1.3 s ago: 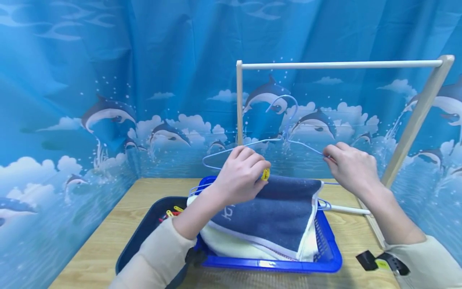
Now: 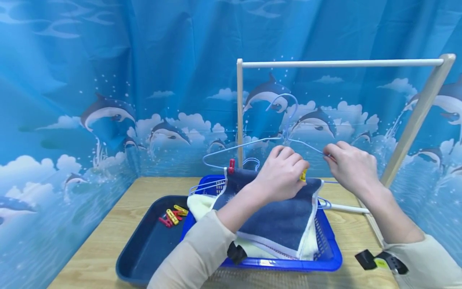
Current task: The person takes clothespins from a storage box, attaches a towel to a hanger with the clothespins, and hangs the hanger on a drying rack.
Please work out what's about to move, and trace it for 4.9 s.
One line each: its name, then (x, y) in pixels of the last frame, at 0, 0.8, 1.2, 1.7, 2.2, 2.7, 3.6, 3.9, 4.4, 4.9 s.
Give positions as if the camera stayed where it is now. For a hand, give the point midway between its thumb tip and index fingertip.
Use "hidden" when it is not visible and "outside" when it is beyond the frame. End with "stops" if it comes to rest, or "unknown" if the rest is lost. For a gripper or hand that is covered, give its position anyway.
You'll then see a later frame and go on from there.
dark blue towel: (276, 217) (279, 221) (279, 222) (279, 222) (282, 221) (282, 221) (281, 219) (278, 211) (277, 196) (293, 188)
light blue wire hanger: (285, 138) (286, 138) (286, 138) (286, 138) (285, 140) (286, 139) (287, 134) (296, 125) (317, 112) (342, 101)
red clothespin: (232, 165) (232, 164) (233, 164) (232, 165) (231, 166) (231, 162) (232, 159) (238, 149) (248, 135) (265, 128)
yellow clothespin: (303, 175) hidden hidden hidden hidden hidden (312, 176) (317, 172) (330, 167) (353, 162)
left hand: (307, 176) (316, 182) (316, 181) (315, 179) (312, 178) (311, 179) (305, 176) (290, 171) (257, 159) (233, 154)
right hand: (325, 157) (326, 157) (326, 157) (325, 156) (324, 157) (324, 158) (326, 155) (334, 152) (352, 143) (380, 139)

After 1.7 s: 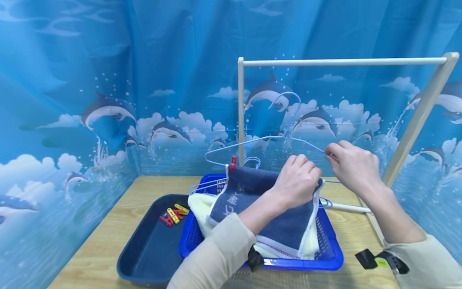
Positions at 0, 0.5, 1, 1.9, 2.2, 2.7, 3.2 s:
dark blue towel: (280, 222) (283, 220) (283, 221) (282, 218) (279, 210) (278, 196) (294, 187)
light blue wire hanger: (287, 137) (286, 139) (287, 138) (288, 133) (297, 124) (318, 111) (343, 100)
red clothespin: (233, 164) (232, 165) (232, 161) (233, 158) (238, 149) (249, 134) (267, 127)
yellow clothespin: hidden hidden hidden (314, 175) (318, 172) (332, 166) (354, 162)
left hand: (316, 178) (313, 177) (313, 178) (306, 175) (292, 170) (258, 158) (234, 153)
right hand: (327, 156) (326, 157) (326, 157) (328, 155) (336, 151) (354, 143) (382, 138)

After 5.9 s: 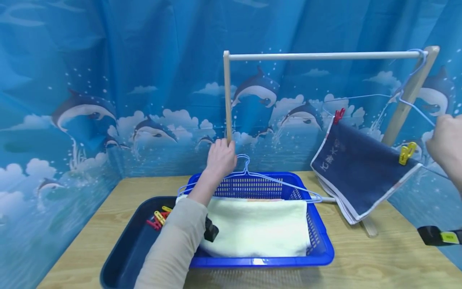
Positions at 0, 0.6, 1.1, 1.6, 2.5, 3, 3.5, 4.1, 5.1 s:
light blue wire hanger: (246, 172) (246, 172) (246, 172) (246, 172) (246, 172) (246, 172) (246, 172) (247, 172) (251, 158)
left hand: (234, 147) (234, 147) (234, 147) (235, 154) (206, 185) (189, 206) (183, 217) (180, 223) (183, 223)

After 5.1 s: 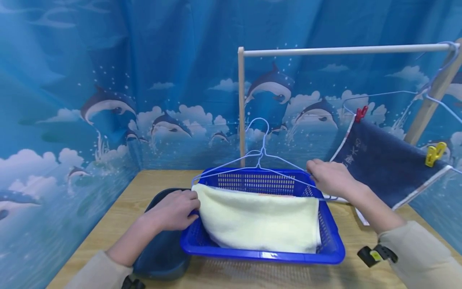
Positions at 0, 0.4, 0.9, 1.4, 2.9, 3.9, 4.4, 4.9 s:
pale yellow towel: (260, 220) (259, 216) (259, 208) (262, 195) (275, 185) stops
light blue wire hanger: (263, 154) (265, 149) (277, 139) (293, 126) (304, 116) stops
left hand: (196, 215) (195, 215) (194, 216) (194, 216) (185, 201) (187, 200) (191, 209) (191, 211)
right hand: (310, 177) (314, 172) (323, 165) (337, 155) (351, 152) stops

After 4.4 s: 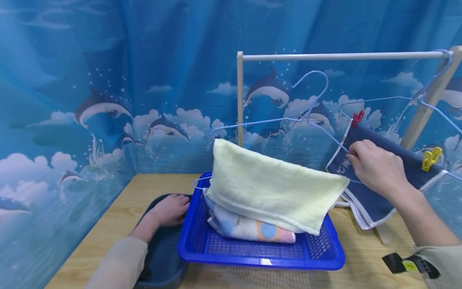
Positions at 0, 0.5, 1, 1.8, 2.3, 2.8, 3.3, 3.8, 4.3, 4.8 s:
light blue wire hanger: (305, 120) (305, 121) (305, 121) (303, 122) (303, 122) (298, 123) (295, 123) stops
yellow clothespin: hidden hidden hidden hidden hidden (170, 180) (169, 175) (171, 174) (183, 172) (198, 176)
left hand: (189, 213) (188, 216) (185, 218) (184, 212) (180, 203) (172, 181) (172, 176) (173, 175) (185, 173) (202, 179)
right hand: (351, 157) (351, 158) (351, 158) (350, 158) (350, 158) (345, 156) (346, 149) (344, 147) (342, 148) (340, 149)

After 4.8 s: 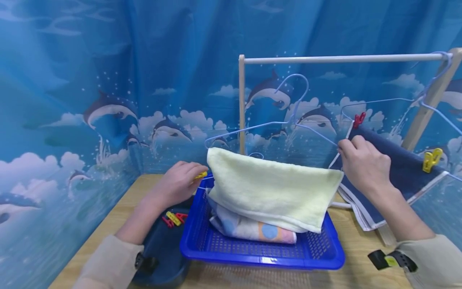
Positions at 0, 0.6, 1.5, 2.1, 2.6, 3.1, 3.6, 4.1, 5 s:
light blue wire hanger: (292, 123) (290, 123) (289, 124) (287, 124) (286, 125) (285, 126) (284, 126) (283, 127) (280, 131)
yellow clothespin: (201, 175) (212, 170) (211, 157) (215, 154) (220, 149) (218, 153) (218, 154) (219, 154) hidden
left hand: (204, 178) (210, 175) (211, 160) (215, 157) (220, 155) (221, 152) (222, 154) (222, 152) (224, 157)

